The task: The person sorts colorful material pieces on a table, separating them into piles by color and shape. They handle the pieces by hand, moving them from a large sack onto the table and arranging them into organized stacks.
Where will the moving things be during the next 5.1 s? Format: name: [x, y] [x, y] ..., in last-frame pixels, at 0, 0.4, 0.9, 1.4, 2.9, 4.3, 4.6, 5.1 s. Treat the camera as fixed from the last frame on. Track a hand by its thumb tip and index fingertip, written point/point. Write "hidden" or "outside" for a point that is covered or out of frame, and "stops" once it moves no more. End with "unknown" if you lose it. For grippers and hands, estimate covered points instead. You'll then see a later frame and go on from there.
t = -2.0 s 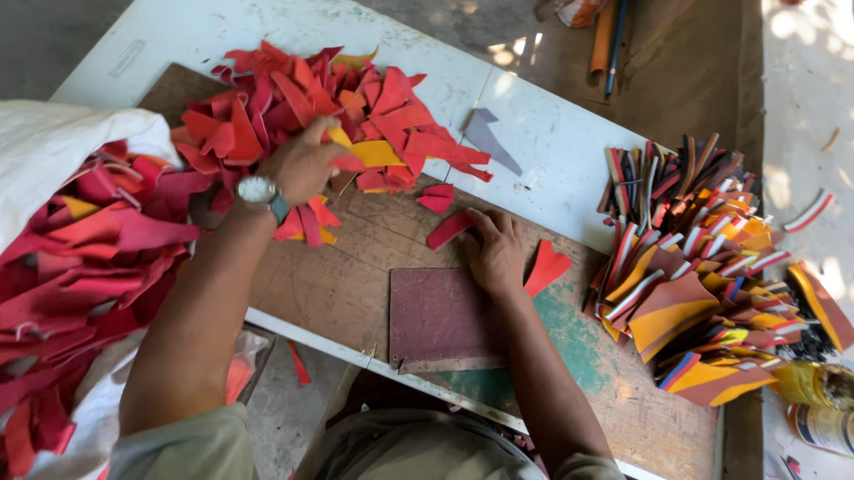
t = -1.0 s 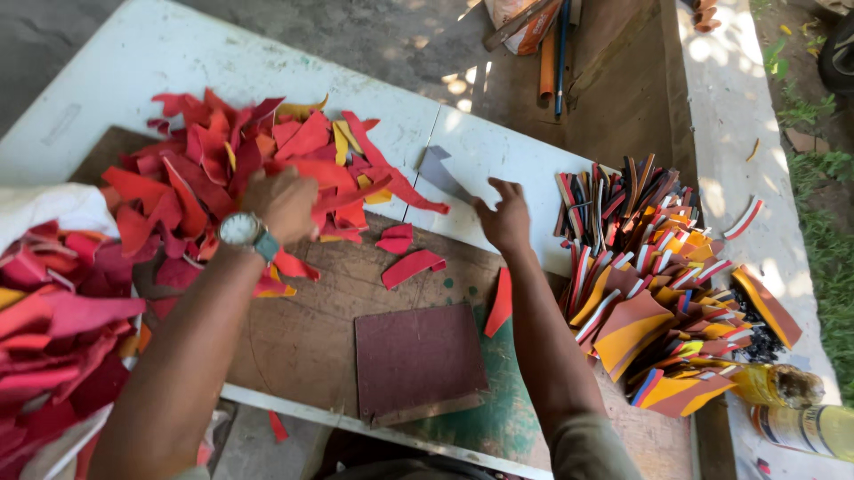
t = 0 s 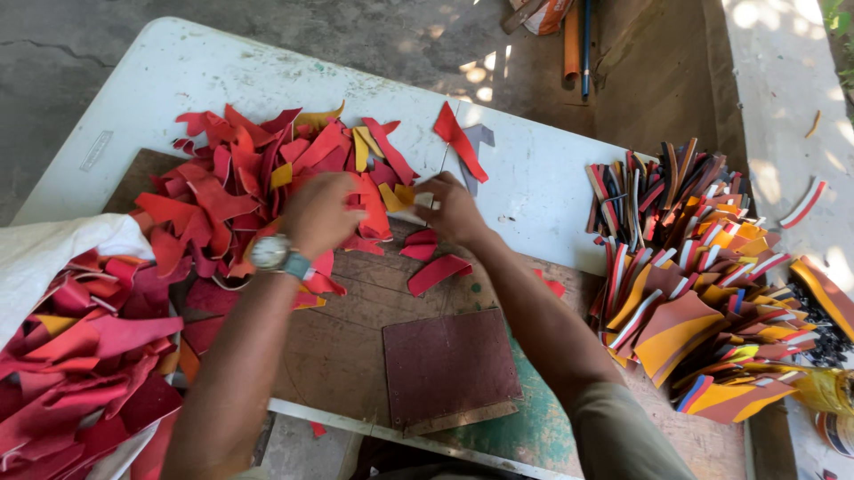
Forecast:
red notched triangular piece: [550, 283] [550, 283] [549, 292] [518, 279] stops
curved crimson strip: [439, 273] [439, 273] [439, 273] [439, 273] [439, 273] [439, 273] [439, 273] [441, 161]
small crimson piece: [419, 244] [419, 244] [427, 229] [450, 235] [548, 325] stops
small yellow notched piece: [396, 197] [425, 159] stops
red tapered piece: hidden hidden hidden hidden hidden [452, 256] [437, 298] [411, 181]
left hand: [361, 216]/[351, 192] [330, 203]/[335, 205] [424, 244]/[408, 232] [436, 237]/[450, 242] [292, 238]/[280, 221] [407, 250]/[412, 242] [348, 253]/[336, 229] [274, 208]/[249, 178]
right hand: [418, 210]/[418, 194] [460, 182]/[469, 158] [539, 296]/[558, 258] [473, 252]/[470, 229] [369, 220]/[387, 186] [479, 249]/[479, 225] [449, 280]/[439, 241] [438, 216]/[462, 162]

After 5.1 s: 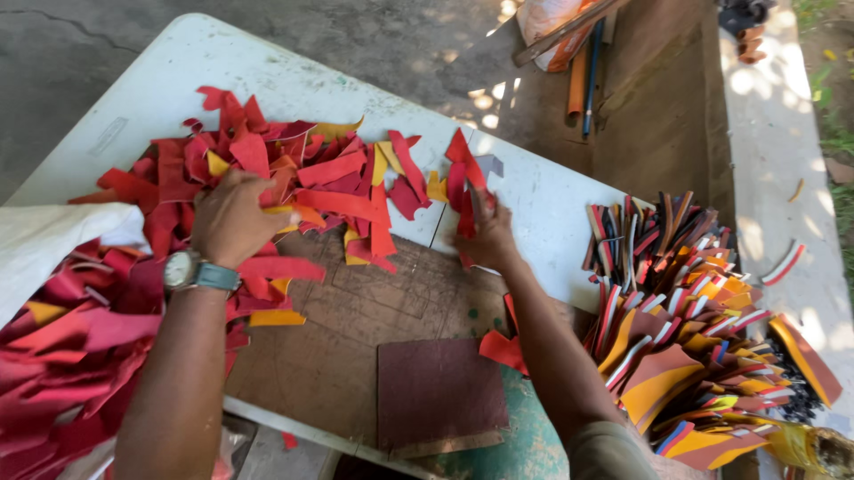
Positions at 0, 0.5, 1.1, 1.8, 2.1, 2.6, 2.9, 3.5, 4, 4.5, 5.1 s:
curved crimson strip: [458, 187] [439, 170] [434, 162] hidden hidden hidden hidden hidden hidden hidden hidden
broad red piece: hidden [343, 158] [449, 374] stops
red tapered piece: [467, 224] [468, 176] stops
crimson flared piece: [403, 197] [403, 197] [403, 197] [403, 197] [403, 197] [403, 197] [401, 166] [474, 293] [453, 329] stops
left hand: [290, 219]/[268, 187] [324, 171]/[321, 166] [340, 168]/[325, 148] [314, 156]/[308, 147] [329, 165]/[325, 153] [368, 163]/[370, 159] [344, 177]/[344, 178] [386, 159]/[377, 163] [358, 203]/[351, 172] [376, 173]/[355, 174] [341, 157]/[339, 161]
right hand: [450, 240]/[478, 190] [441, 192]/[458, 159] [442, 261]/[440, 222] [409, 197]/[413, 169] [439, 170]/[434, 182] [464, 223]/[464, 209] [411, 180]/[410, 170] [488, 277]/[477, 267] [463, 222]/[468, 214] [443, 211]/[447, 195] [474, 245]/[472, 243]

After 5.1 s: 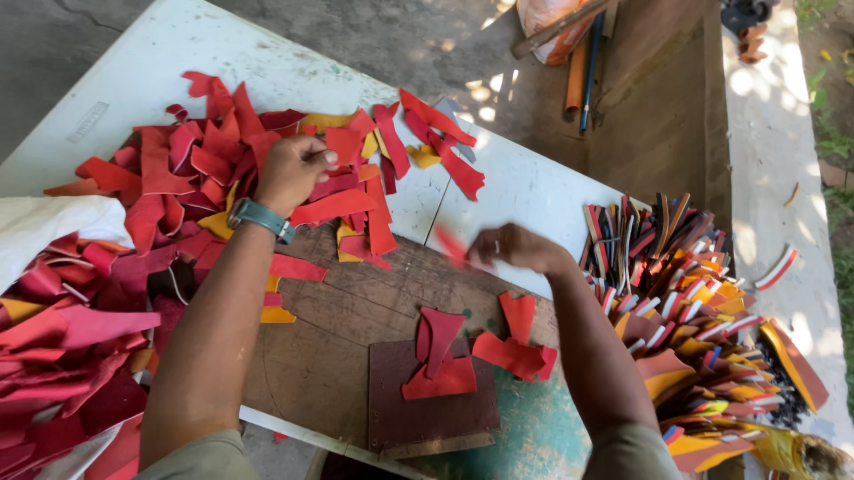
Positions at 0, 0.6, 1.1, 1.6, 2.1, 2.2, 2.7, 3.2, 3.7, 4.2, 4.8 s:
wide red strip: [334, 207] [334, 207] [334, 207] [334, 207] [303, 152] [304, 150] [508, 175] stops
left hand: [332, 152]/[330, 156] [341, 171]/[345, 168] [376, 173]/[374, 173] [344, 183]/[344, 178] [306, 176]/[292, 174] [315, 160]/[311, 159] [340, 154]/[329, 153] [332, 115]/[337, 115] [368, 93]/[376, 96] [368, 184]/[360, 158] [332, 231]/[335, 187]
right hand: [468, 247]/[467, 244] [450, 209]/[438, 195] [486, 217]/[471, 186] [483, 284]/[466, 265] [429, 315]/[427, 307] [434, 311]/[430, 312] [371, 191]/[391, 163] [380, 178]/[380, 173] [448, 148]/[464, 121] [442, 196]/[456, 175] [405, 195]/[400, 164]

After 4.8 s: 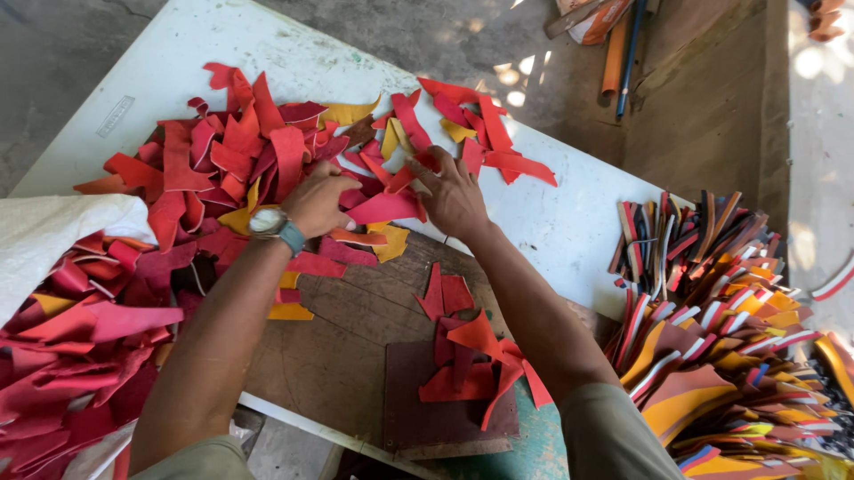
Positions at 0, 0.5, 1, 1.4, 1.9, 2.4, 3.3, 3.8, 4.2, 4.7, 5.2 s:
wide red strip: [520, 167] [520, 167] [520, 167] [520, 167] [520, 167] [520, 167] [558, 129] hidden hidden hidden hidden
crimson tapered strip: hidden hidden hidden hidden hidden hidden hidden hidden [450, 130] [449, 130] [487, 143]
left hand: [351, 229]/[355, 185] [378, 199]/[364, 193] [377, 228]/[383, 219] [323, 257]/[332, 231] [370, 238]/[365, 193] [368, 207]/[386, 212] [334, 223]/[321, 195] [452, 171]/[448, 158] [315, 182]/[309, 166] [372, 262]/[366, 222] [353, 239]/[355, 216]
right hand: [425, 193]/[420, 161] [399, 203]/[403, 158] [466, 167]/[477, 153] [416, 295]/[416, 282] [381, 233]/[380, 232] [439, 245]/[423, 233] [441, 171]/[468, 121] [443, 204]/[462, 164] [465, 140]/[473, 100] [429, 137]/[430, 124] [448, 182]/[461, 143]

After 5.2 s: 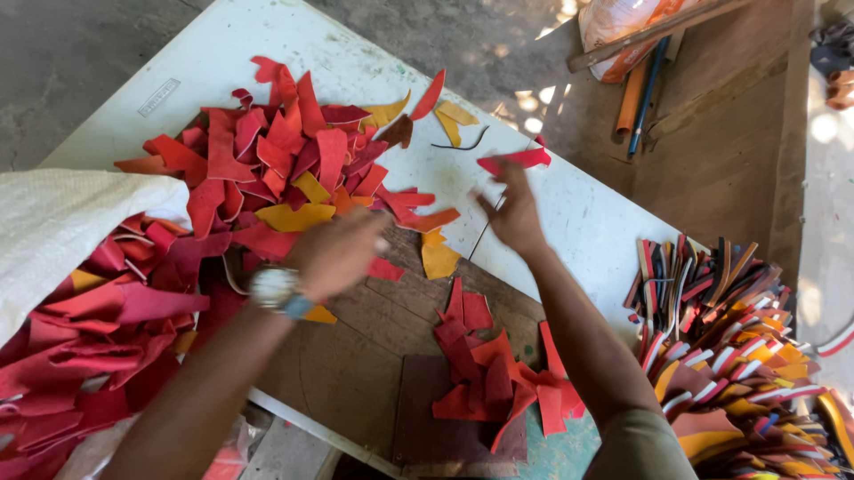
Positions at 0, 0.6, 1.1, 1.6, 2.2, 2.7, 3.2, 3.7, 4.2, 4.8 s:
narrow red strip: hidden hidden [540, 253] [584, 253] [602, 246] stops
curved yellow strip: hidden hidden [501, 244] [501, 244] [512, 253] [561, 247] [560, 252] stops
crimson tapered strip: [515, 160] [539, 158] stops
left hand: [378, 245]/[381, 222] [292, 256]/[253, 216] [356, 249]/[345, 226] [369, 213]/[364, 205] [423, 214]/[419, 198] [416, 233]/[398, 204] [446, 266]/[446, 237] [462, 245]/[469, 194] [429, 257]/[427, 233] [371, 194]/[384, 165]
right hand: [476, 196]/[494, 159] [306, 237]/[308, 187] [546, 228]/[527, 198] [573, 218]/[572, 209] [488, 263]/[491, 227] [583, 270]/[590, 247] [531, 225]/[525, 222] [579, 306]/[579, 288] [497, 270]/[498, 244] [472, 209]/[477, 200]

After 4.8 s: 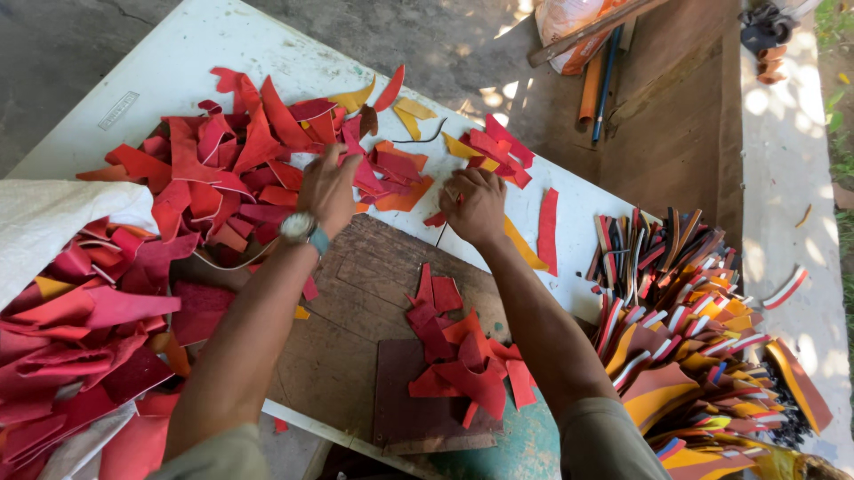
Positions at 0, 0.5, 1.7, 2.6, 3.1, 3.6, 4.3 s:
left hand: [346, 187]/[356, 159] [331, 135]/[340, 139] [402, 271]/[395, 251] [383, 103]/[385, 96] [393, 60]/[393, 62] [424, 110]/[425, 100] [378, 161]/[374, 148]
right hand: [445, 196]/[449, 188] [421, 166]/[430, 159] [420, 175]/[423, 168] [519, 192]/[516, 185] [526, 346]/[512, 316] [531, 248]/[540, 221] [435, 178]/[432, 168]

